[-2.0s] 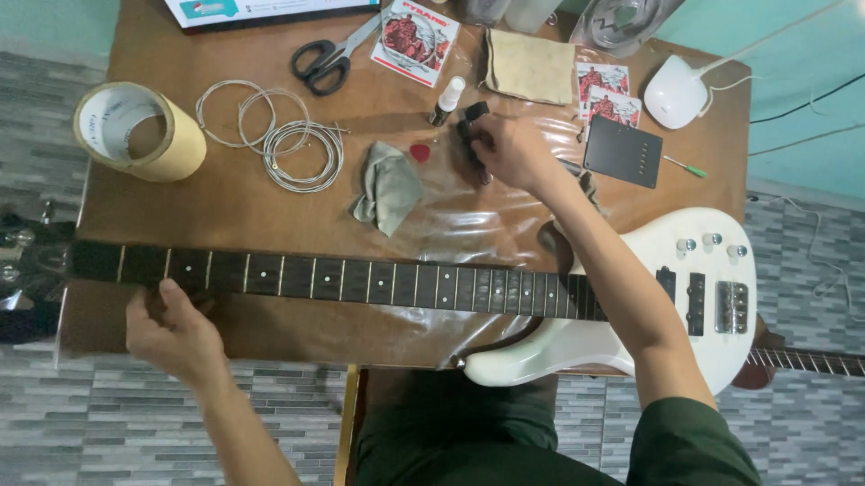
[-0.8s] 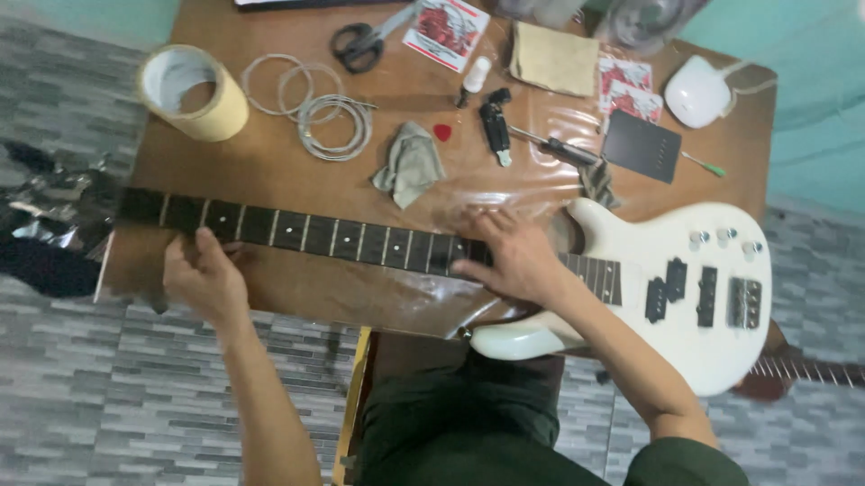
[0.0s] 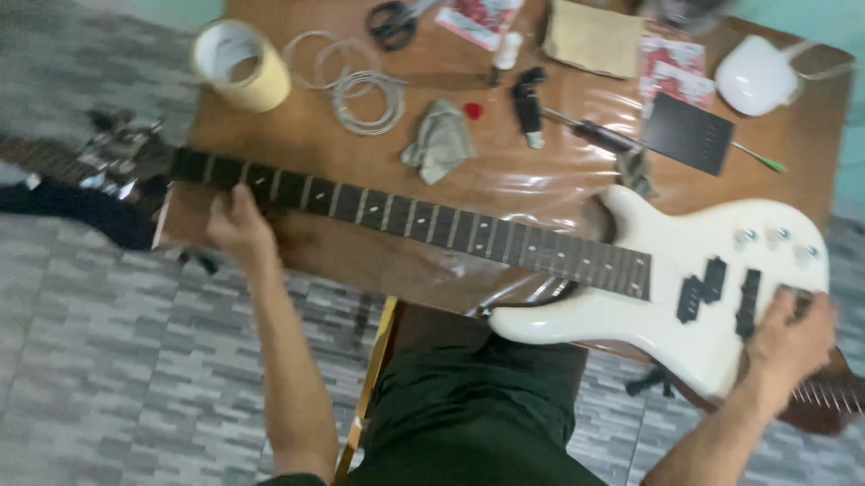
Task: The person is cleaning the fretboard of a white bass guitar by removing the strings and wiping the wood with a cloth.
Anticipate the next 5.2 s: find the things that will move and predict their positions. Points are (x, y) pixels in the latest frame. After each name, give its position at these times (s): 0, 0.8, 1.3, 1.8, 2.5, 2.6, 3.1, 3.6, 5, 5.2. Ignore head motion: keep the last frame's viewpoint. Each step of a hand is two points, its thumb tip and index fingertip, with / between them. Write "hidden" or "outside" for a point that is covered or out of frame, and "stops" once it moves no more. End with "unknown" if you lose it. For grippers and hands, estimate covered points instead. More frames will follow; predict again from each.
black string winder: (527, 105) (527, 105) (527, 105) (527, 105) (546, 90) (557, 85) (248, 260) (377, 173) (562, 147) (562, 147)
black-handled screwdriver: (596, 134) (596, 134) (596, 134) (596, 134) (596, 134) (596, 134) (596, 134) (596, 134) (247, 246) (237, 211)
white bass guitar: (638, 274) (648, 281) (663, 277) (653, 276) (659, 275) (656, 274) (634, 277) (635, 274) (641, 276) (645, 271)
left hand: (238, 189)/(235, 187) (202, 177)/(210, 157) (448, 253)/(454, 258) (524, 201)/(522, 199) (547, 108)/(528, 89) (553, 108)/(537, 82) (266, 259)/(245, 248) (392, 190)/(379, 162) (257, 271)/(241, 258) (240, 227)/(223, 216)
right hand: (790, 294)/(799, 294) (798, 289)/(809, 293) (792, 294)/(815, 295) (794, 294)/(822, 294) (796, 291)/(824, 291) (795, 291)/(821, 291) (783, 294)/(797, 292) (783, 291)/(806, 291) stops

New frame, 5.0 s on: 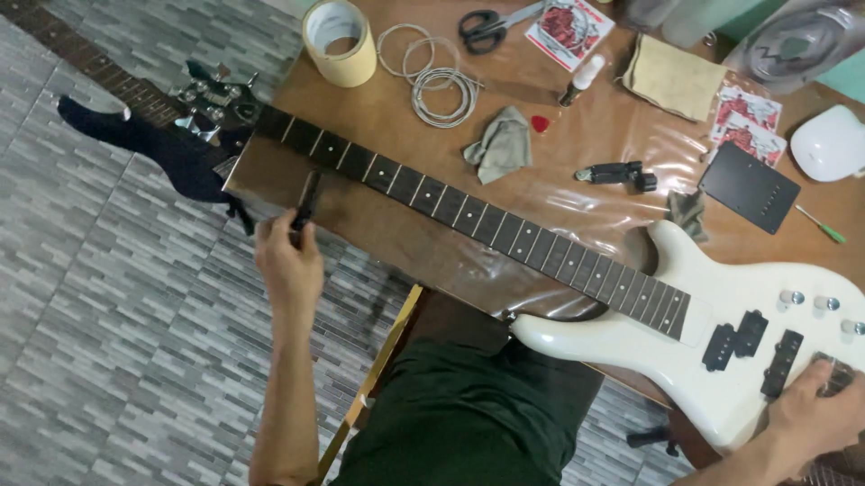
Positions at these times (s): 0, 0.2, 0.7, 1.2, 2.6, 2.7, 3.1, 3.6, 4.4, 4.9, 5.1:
black-handled screwdriver: (305, 205) (300, 174) (303, 157) (301, 152) (290, 157) stops
small stained brownish cloth: (687, 212) (687, 212) (687, 212) (687, 212) (752, 237) (736, 289) (617, 271) (673, 292) (567, 198) (563, 190) (563, 190)
small spray bottle with white top: (582, 80) (582, 80) (582, 80) (582, 80) (582, 80) (582, 80) (582, 80) (582, 80) (586, 92) (585, 289) (662, 320)
left hand: (310, 229)/(298, 214) (301, 188)/(289, 175) (308, 158)/(299, 147) (310, 156)/(299, 146) unknown
right hand: (831, 364)/(850, 364) (832, 362)/(852, 369) (830, 361)/(852, 368) (824, 365)/(853, 379) (742, 246)/(756, 237) (735, 301)/(740, 292) (620, 301)/(620, 283) (670, 318)/(682, 290) (589, 199)/(629, 168) (578, 291)/(620, 263) (655, 320)/(681, 290)

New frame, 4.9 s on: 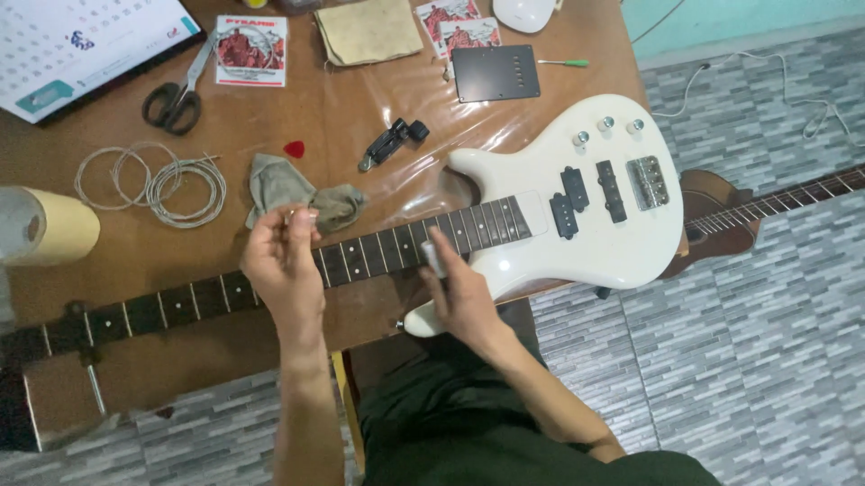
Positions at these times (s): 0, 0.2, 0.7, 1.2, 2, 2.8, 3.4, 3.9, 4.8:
small stained brownish cloth: (337, 207) (337, 207) (325, 132) (332, 144) stops
small spray bottle with white top: (434, 259) (504, 237) (524, 230) (514, 234) (426, 244) (233, 302) (124, 327) (56, 346) (212, 335)
left hand: (304, 209)/(308, 208) (306, 202)/(314, 193) (325, 153)/(304, 128) (197, 331)/(185, 329) (328, 374)/(341, 381) (329, 375)/(338, 380) (315, 386)/(330, 387) (318, 384)/(334, 385) (320, 379)/(333, 381)
right hand: (426, 269)/(432, 226) (495, 245)/(493, 207) (516, 239)/(520, 209) (514, 235)/(510, 213) (426, 254)/(420, 231) (230, 320)/(217, 301) (120, 344)/(103, 330) (55, 363)/(43, 352) (190, 348)/(168, 329)

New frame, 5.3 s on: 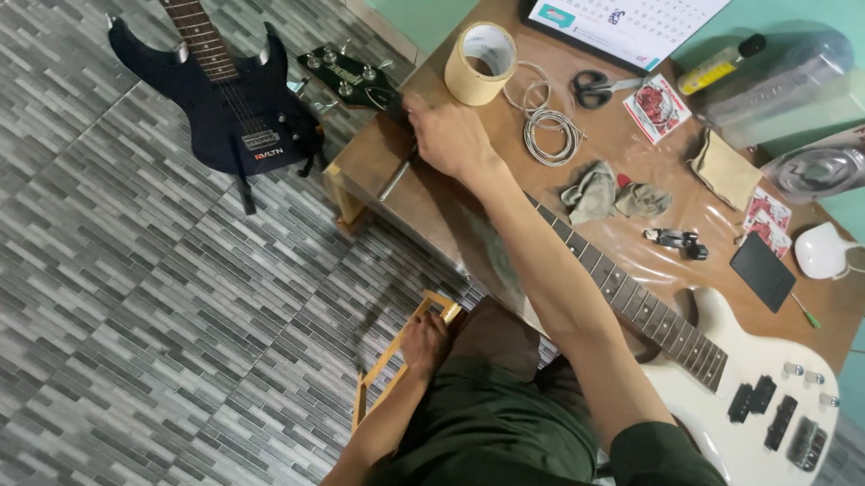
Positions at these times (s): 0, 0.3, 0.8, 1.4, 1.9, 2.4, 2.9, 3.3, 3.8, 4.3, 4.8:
small spray bottle with white top: (411, 111) (491, 149) (455, 141) (556, 241) (646, 331) (813, 378) (814, 424) (815, 462) outside outside outside
left hand: (435, 314)/(432, 323) (434, 312)/(432, 325) (436, 314)/(435, 328) (432, 318)/(427, 321) (649, 299)/(660, 311) (563, 297)/(574, 304) (557, 298)/(567, 306) stops
right hand: (416, 116)/(412, 106) (482, 154)/(479, 132) (465, 159)/(459, 139) (641, 301)/(648, 277) (658, 346)/(655, 313) (811, 379)/(817, 367) (737, 437)/(749, 423) (667, 408)/(678, 394) outside outside outside

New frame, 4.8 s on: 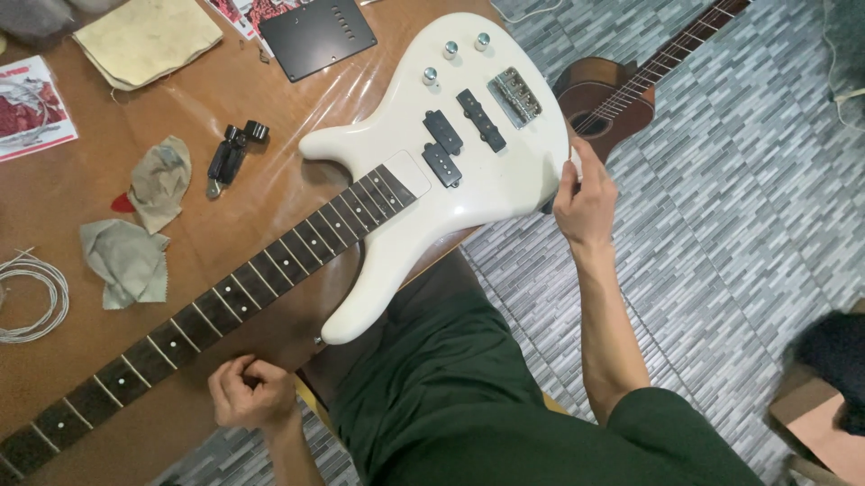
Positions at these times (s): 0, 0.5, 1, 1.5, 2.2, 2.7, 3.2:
small spray bottle with white top: (574, 169) (516, 202) (420, 243) (419, 152) (412, 136) (502, 61) (456, 5)
right hand: (570, 164)/(571, 145) (509, 197)/(510, 175) (423, 245)/(413, 223) (418, 166)/(407, 138) (419, 139)/(402, 115) (498, 66)/(493, 49) (454, 5)/(446, 1)

